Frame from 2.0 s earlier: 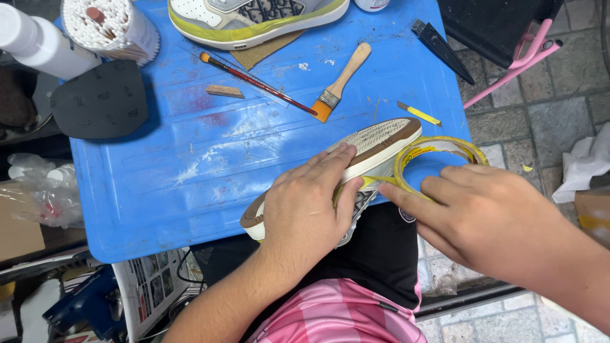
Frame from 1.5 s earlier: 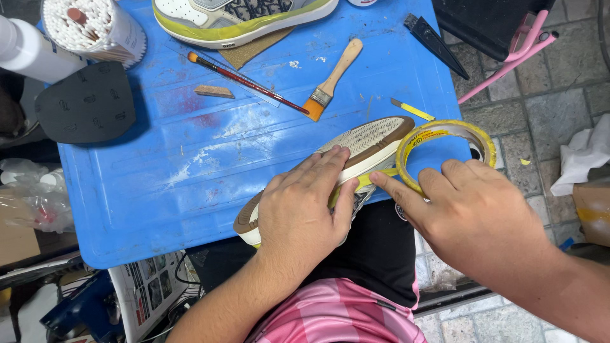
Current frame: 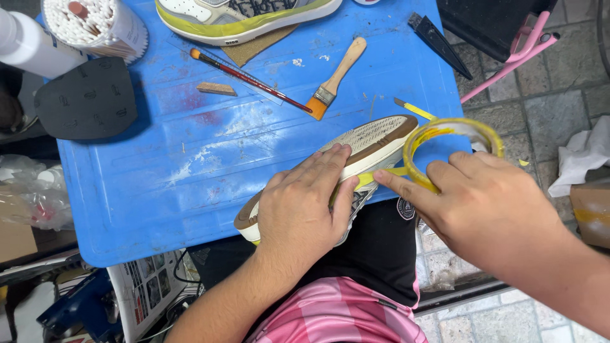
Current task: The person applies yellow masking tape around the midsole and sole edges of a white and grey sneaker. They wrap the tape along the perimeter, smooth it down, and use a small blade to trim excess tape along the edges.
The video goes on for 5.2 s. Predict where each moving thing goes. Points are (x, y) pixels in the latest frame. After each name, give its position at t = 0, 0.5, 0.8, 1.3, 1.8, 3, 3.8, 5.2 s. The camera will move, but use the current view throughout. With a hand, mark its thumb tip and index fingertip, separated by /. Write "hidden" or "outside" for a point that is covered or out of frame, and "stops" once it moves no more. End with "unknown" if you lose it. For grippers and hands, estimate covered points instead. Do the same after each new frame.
white and grey sneaker with brown sole: (327, 183) (327, 182) (327, 183) (327, 184) (332, 192) (339, 197) stops
roll of yellow masking tape: (454, 158) (458, 150) (461, 153) (458, 151) (475, 139) (419, 107) (411, 100) (406, 99)
left hand: (352, 179)/(342, 150) (353, 179)/(345, 148) (353, 179)/(345, 148) (356, 179)/(343, 151) (417, 167)/(425, 141) (404, 143)/(387, 135) (405, 145)/(398, 119) (403, 143)/(397, 116)
right hand: (426, 204)/(386, 175) (426, 195)/(386, 169) (415, 195)/(384, 172) (435, 194)/(386, 171) (428, 199)/(446, 170) (496, 101)/(494, 112) (458, 153)/(460, 156) (435, 169)/(440, 165)

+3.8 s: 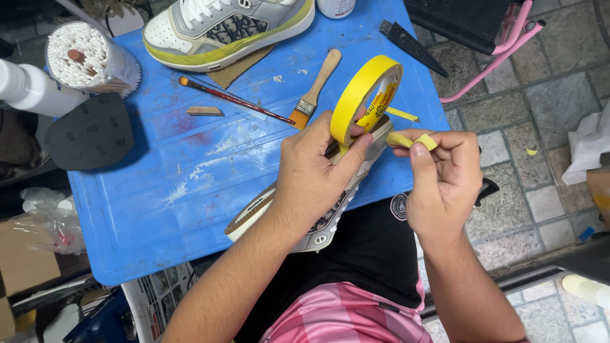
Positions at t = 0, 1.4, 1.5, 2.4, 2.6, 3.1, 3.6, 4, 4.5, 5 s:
roll of yellow masking tape: (367, 99) (362, 99) (362, 99) (364, 100) (364, 100) (365, 100) (363, 99) (359, 99) (377, 114) (385, 133)
left hand: (368, 140)/(359, 118) (365, 139)/(358, 116) (366, 140)/(357, 115) (367, 140)/(358, 116) (367, 140)/(358, 115) (366, 138)/(359, 114) (363, 136)/(358, 114) (362, 134)/(357, 111) (375, 146)/(374, 121) (406, 199)/(399, 124)
right hand: (422, 143)/(426, 146) (399, 160)/(404, 156) (404, 160)/(408, 156) (363, 174)/(371, 171) (364, 174)/(369, 169) (357, 179)/(359, 167) (356, 184)/(354, 171) (350, 190)/(347, 177) (363, 183)/(386, 153) (390, 122)/(418, 89)

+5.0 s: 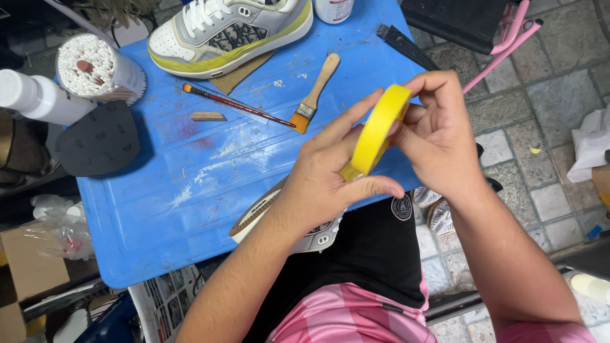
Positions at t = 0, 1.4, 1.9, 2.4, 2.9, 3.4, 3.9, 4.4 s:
white and grey sneaker with brown sole: (315, 193) (313, 191) (311, 193) (314, 195) (314, 194) (316, 193) (322, 193) (300, 200)
roll of yellow masking tape: (381, 130) (420, 154) (422, 135) (415, 114) stops
left hand: (402, 193)/(394, 121) (371, 161)/(368, 153) (360, 151)/(359, 143) (369, 157)/(367, 144) (366, 160)/(369, 145) (351, 141)/(356, 112) (350, 156)/(355, 125) (329, 199)/(320, 120)
right hand: (387, 120)/(412, 88) (382, 180)/(389, 166) (389, 158)/(397, 144) (398, 161)/(411, 140) (362, 169)/(374, 169) (367, 158)/(382, 165) (371, 152)/(387, 108) (338, 159)/(351, 119)

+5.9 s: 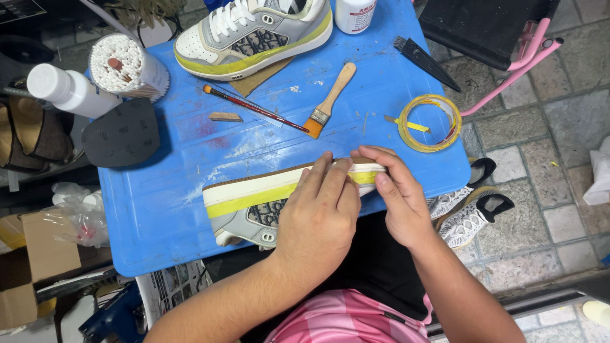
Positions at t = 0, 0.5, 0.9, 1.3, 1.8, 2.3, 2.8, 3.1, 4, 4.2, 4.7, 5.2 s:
white and grey sneaker with brown sole: (291, 202) (295, 195) (282, 194) (278, 188) (280, 184) stops
small blade with yellow grip: (407, 124) (407, 124) (395, 120) (380, 128) (347, 158) (333, 154) (336, 160) (333, 160) (347, 164) (346, 163) (351, 166) (343, 165)
left hand: (351, 198)/(346, 180) (326, 221)/(340, 134) (314, 203)/(300, 131) (313, 199)/(286, 133) (317, 199)/(292, 136) (316, 197)/(290, 136) (317, 198)/(290, 136) (317, 198)/(290, 137) (320, 195)/(295, 135) stops
right hand: (381, 174)/(363, 151) (374, 177)/(382, 158) (398, 129)/(400, 119) (385, 133)/(391, 122) (344, 167)/(347, 160) (337, 167)/(341, 162) (337, 172)/(338, 163) (342, 170)/(343, 155) (337, 169)/(340, 166) (336, 169)/(340, 166) (334, 168)/(357, 163) (332, 164)/(348, 161)

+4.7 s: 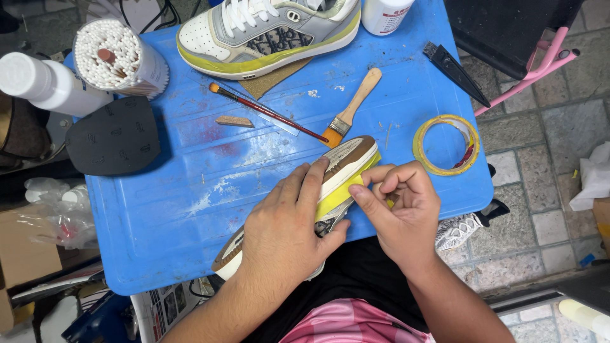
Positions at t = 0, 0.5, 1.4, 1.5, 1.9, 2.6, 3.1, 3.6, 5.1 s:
white and grey sneaker with brown sole: (302, 211) (300, 210) (300, 212) (300, 212) (301, 212) (298, 215) (297, 221) (296, 221) (299, 237)
small blade with yellow grip: (390, 202) (385, 204) (388, 201) (388, 201) (389, 198) (401, 183) hidden hidden hidden
left hand: (346, 224)/(319, 156) (345, 227)/(318, 158) (347, 227)/(321, 160) (348, 228)/(322, 161) (347, 227)/(323, 161) (336, 206)/(318, 158) (345, 225)/(317, 169) (339, 220)/(319, 169) (284, 251)/(279, 206)
right hand: (358, 192)/(386, 189) (359, 189)/(378, 188) (358, 184)/(372, 183) (358, 183)/(372, 182) (360, 183)/(374, 185) (349, 186)/(376, 163) (338, 217)/(346, 163) (344, 203)/(342, 163) (349, 204)/(357, 174)

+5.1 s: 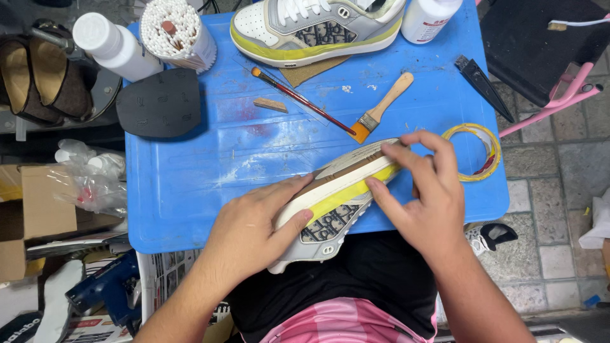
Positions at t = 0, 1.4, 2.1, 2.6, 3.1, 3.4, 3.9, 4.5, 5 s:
white and grey sneaker with brown sole: (324, 205) (339, 190) (339, 193) (339, 193) (334, 190) (326, 182) (329, 167) (350, 193) (330, 183)
small blade with yellow grip: hidden hidden hidden hidden (436, 174) (421, 169) (431, 171) (473, 135) (447, 146)
left hand: (309, 215)/(309, 175) (311, 221)/(320, 172) (310, 224)/(321, 173) (311, 216)/(320, 173) (315, 248)/(308, 169) (277, 197)/(301, 164) (274, 169)/(298, 156) (299, 178)/(316, 174) (292, 153)/(316, 140)
right hand: (373, 182)/(385, 153) (365, 228)/(336, 206) (384, 223)/(356, 198) (371, 231)/(338, 200) (427, 181)/(439, 146) (412, 175)/(411, 158) (432, 170)/(420, 151) (456, 144)/(466, 121) (426, 148)/(439, 128)

